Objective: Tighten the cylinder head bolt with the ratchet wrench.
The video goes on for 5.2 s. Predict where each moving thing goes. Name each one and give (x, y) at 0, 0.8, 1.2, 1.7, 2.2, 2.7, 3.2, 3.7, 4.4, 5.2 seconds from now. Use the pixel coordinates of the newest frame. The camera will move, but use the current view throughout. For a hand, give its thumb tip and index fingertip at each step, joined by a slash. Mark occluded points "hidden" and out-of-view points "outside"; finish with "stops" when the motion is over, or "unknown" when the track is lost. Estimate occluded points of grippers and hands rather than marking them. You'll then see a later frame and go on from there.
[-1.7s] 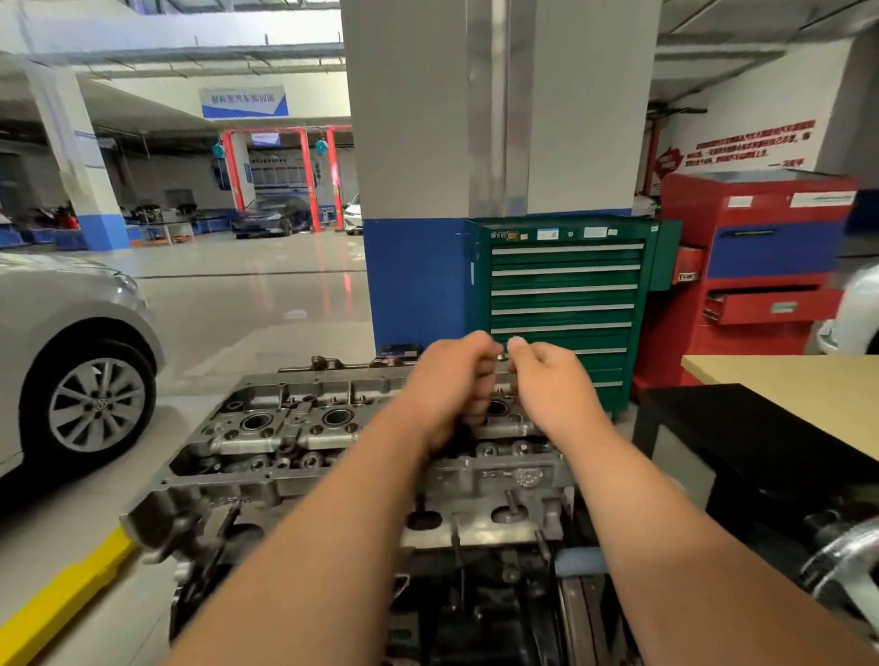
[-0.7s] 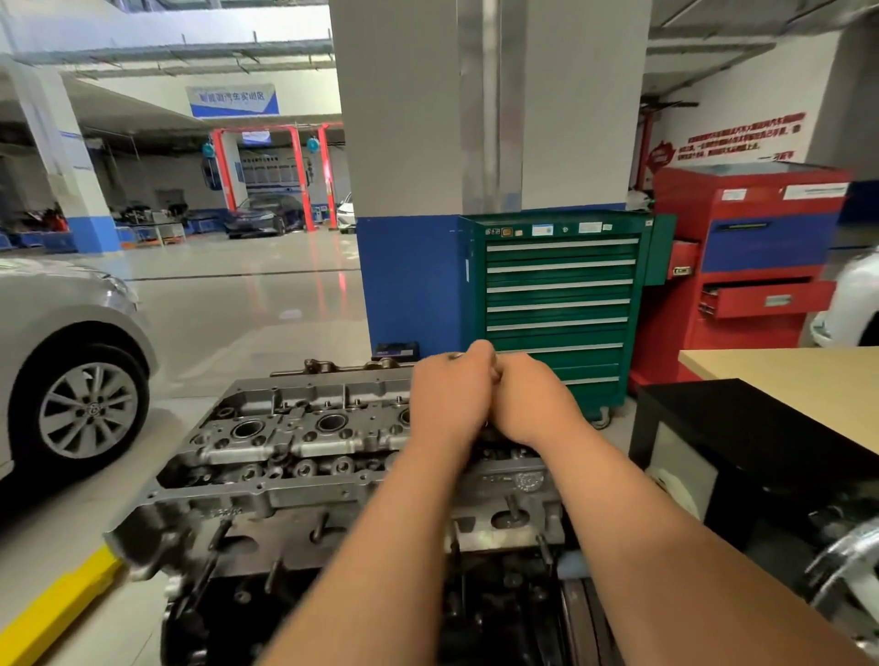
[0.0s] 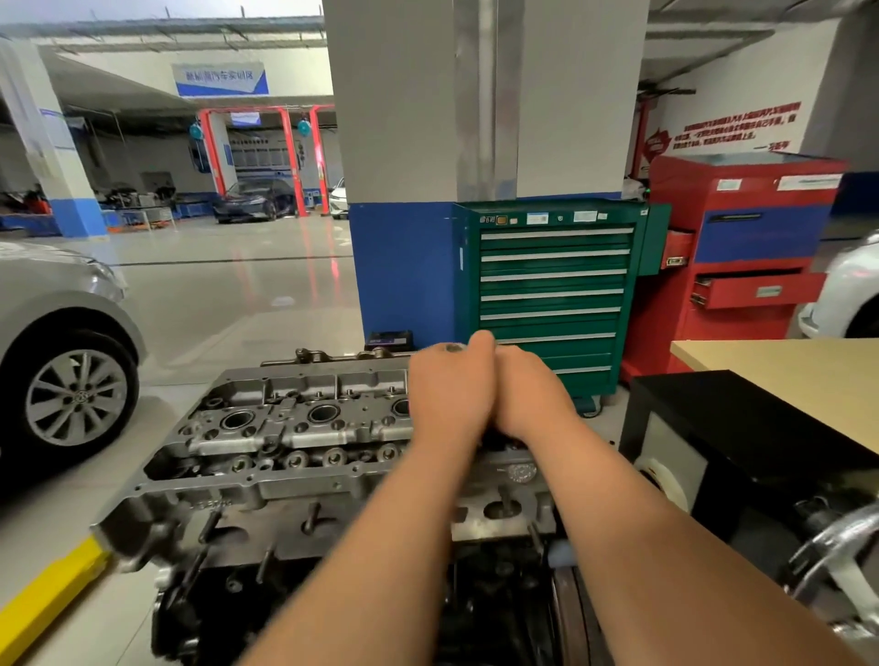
chrome socket with long black bit: (455, 368) hidden hidden (457, 364) (452, 365) (448, 390) (443, 416) (446, 408) (450, 284) (258, 416)
left hand: (490, 354)/(484, 374) (477, 355)/(463, 362) (465, 356)/(447, 357) (490, 360)/(488, 377) (481, 333)/(472, 348) (340, 395)/(311, 380) (336, 399)/(313, 392) (338, 397)/(315, 393) (209, 395)/(202, 401) (231, 403)/(237, 403)
right hand: (485, 383)/(480, 391) (489, 384)/(477, 386) (484, 389)/(472, 388) (478, 376)/(473, 385) (480, 370)/(476, 387) (419, 326)/(432, 369) (410, 326)/(433, 361) (397, 326)/(432, 359) (433, 203)/(451, 248) (229, 321)/(244, 369)

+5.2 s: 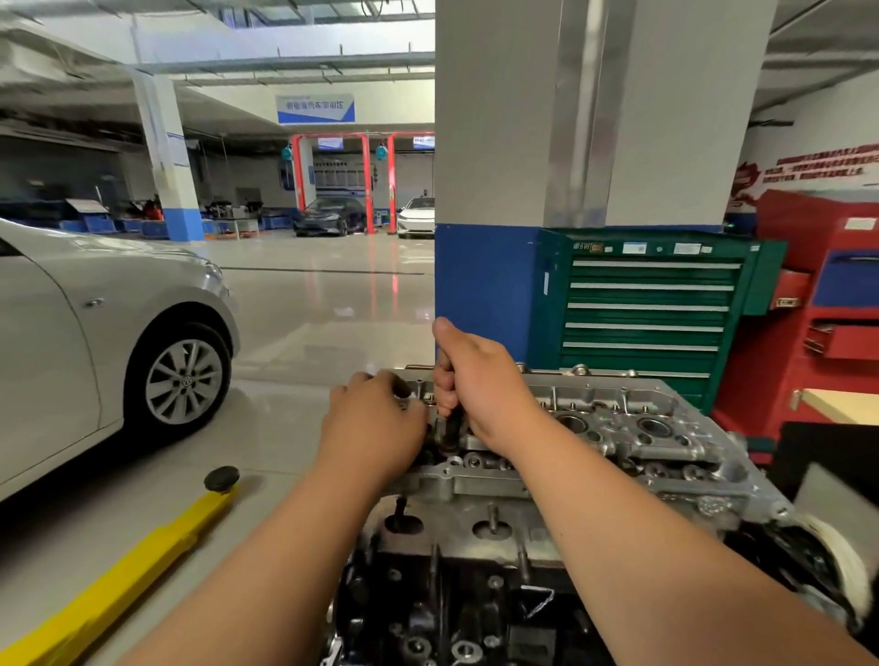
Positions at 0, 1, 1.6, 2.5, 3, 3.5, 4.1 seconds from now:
chrome socket with long black bit: (452, 412) (446, 390) (439, 388) (443, 388) stops
left hand: (410, 398)/(408, 399) (463, 427)/(438, 434) (444, 433)/(443, 444) (455, 434)/(449, 436) (456, 429)/(441, 431) (455, 431)/(442, 431) (455, 428)/(442, 421)
right hand: (431, 322)/(444, 367) (434, 405)/(450, 405) (434, 416)/(434, 409) (434, 414)/(437, 408) (428, 408)/(438, 404) stops

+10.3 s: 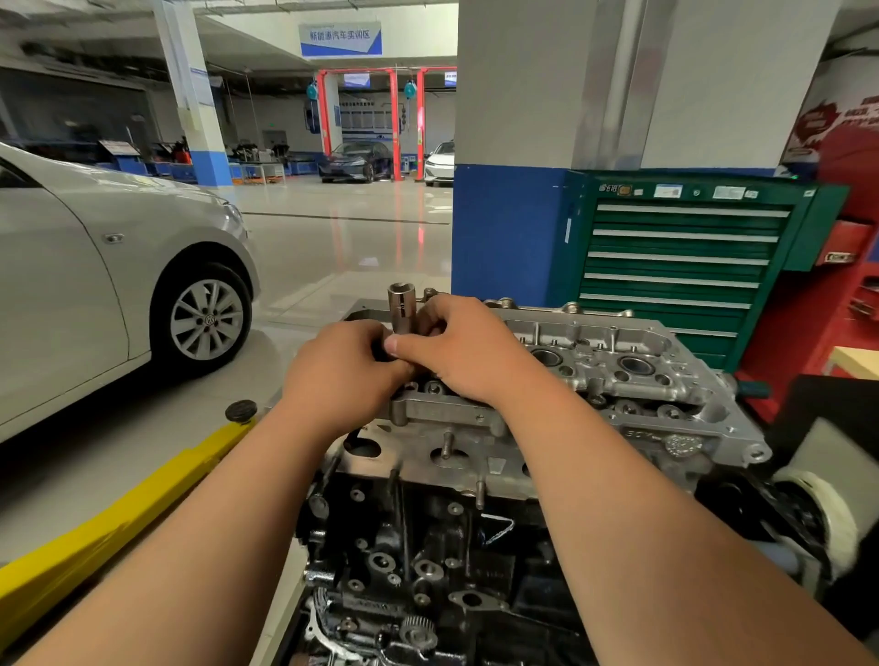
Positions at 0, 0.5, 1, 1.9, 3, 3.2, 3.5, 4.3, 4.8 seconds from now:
left hand: (415, 358)/(392, 368) (410, 356)/(400, 364) (408, 358)/(392, 371) (423, 308)/(395, 304) (431, 311)/(403, 331) (423, 307)/(428, 306) (418, 306)/(409, 322) (425, 304)/(404, 321) (426, 307)/(411, 314)
right hand: (381, 341)/(403, 336) (384, 341)/(392, 332) (389, 345)/(388, 334) (390, 342)/(395, 339) (393, 354)/(388, 349) (395, 354)/(392, 351) (395, 355)/(386, 341) (403, 351)/(408, 360) (405, 348)/(391, 345)

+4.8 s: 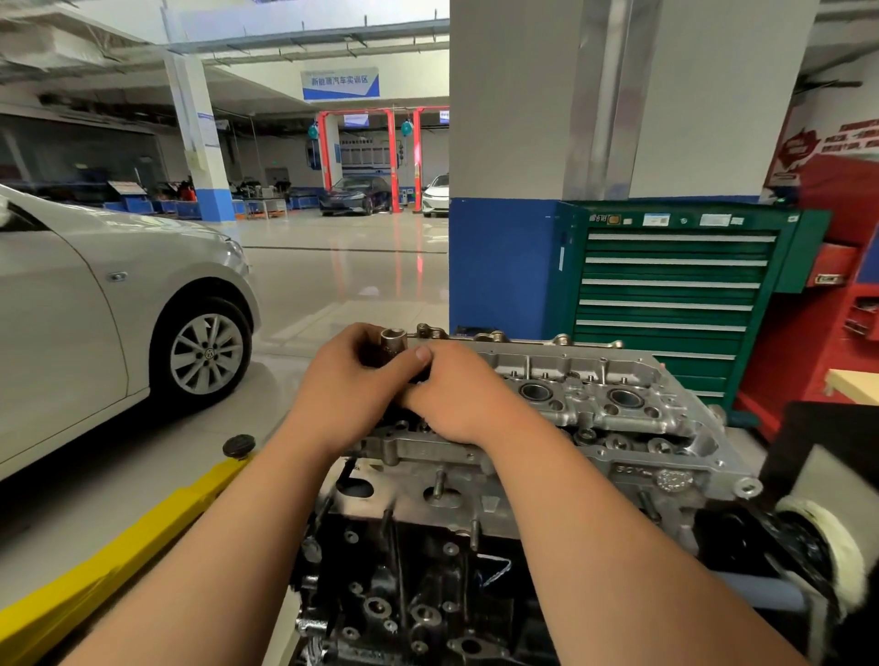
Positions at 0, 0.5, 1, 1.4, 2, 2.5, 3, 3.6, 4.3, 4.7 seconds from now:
chrome socket with long black bit: (393, 353) (396, 353) (394, 360) (399, 356) (397, 353) (399, 359) (394, 359) (393, 356) (405, 348) (404, 380)
left hand: (416, 346)/(401, 353) (410, 343)/(419, 347) (399, 334)/(416, 340) (421, 303)/(403, 340) (431, 332)/(394, 351) (426, 365)/(389, 364) (426, 376)/(412, 359) (414, 366)/(401, 383) (428, 307)/(423, 346) (432, 319)/(406, 347)
right hand: (396, 387)/(382, 384) (386, 383)/(383, 383) (426, 363)/(409, 354) (446, 355)/(424, 341) (442, 354)/(420, 348) (437, 353)/(418, 346) (380, 346)/(376, 334) (372, 350)/(376, 344) (444, 322)/(451, 364) (449, 328)/(451, 368)

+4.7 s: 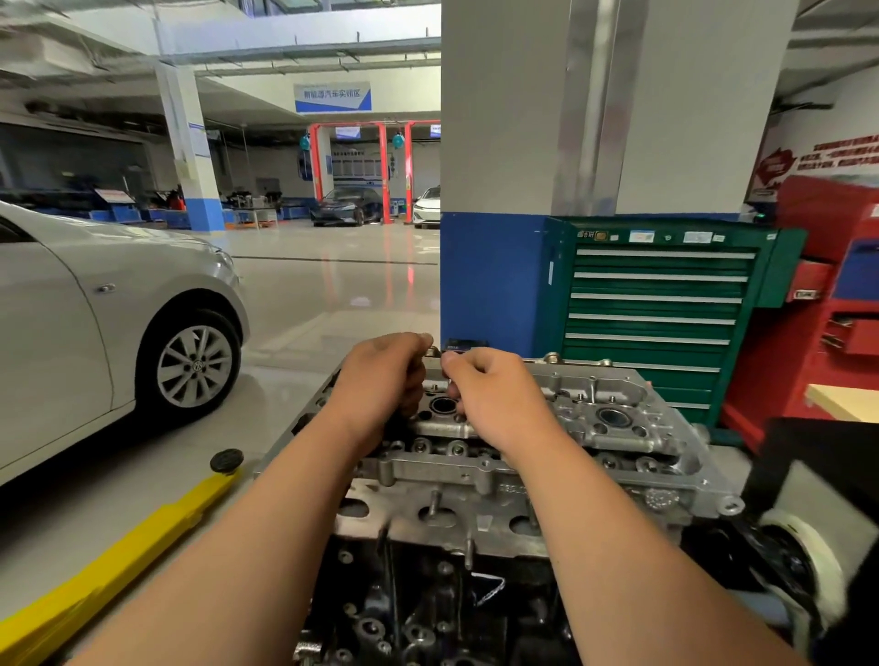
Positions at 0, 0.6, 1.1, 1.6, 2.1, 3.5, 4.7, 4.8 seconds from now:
chrome socket with long black bit: (400, 401) (327, 381) (303, 394) (296, 400) (311, 391) (341, 351) (343, 327) (338, 324)
left hand: (426, 340)/(402, 369) (354, 285)/(334, 313) (317, 307)/(294, 345) (322, 320)/(315, 352) (342, 325)/(314, 349) (324, 295)/(331, 293) (349, 308)/(330, 321) (345, 307)/(335, 325)
right hand: (443, 349)/(445, 387) (444, 358)/(439, 382) (443, 359)/(435, 379) (441, 363)/(439, 389) (440, 361)/(433, 379) (351, 351)/(354, 365) (365, 364)/(358, 373) (359, 365)/(350, 373)

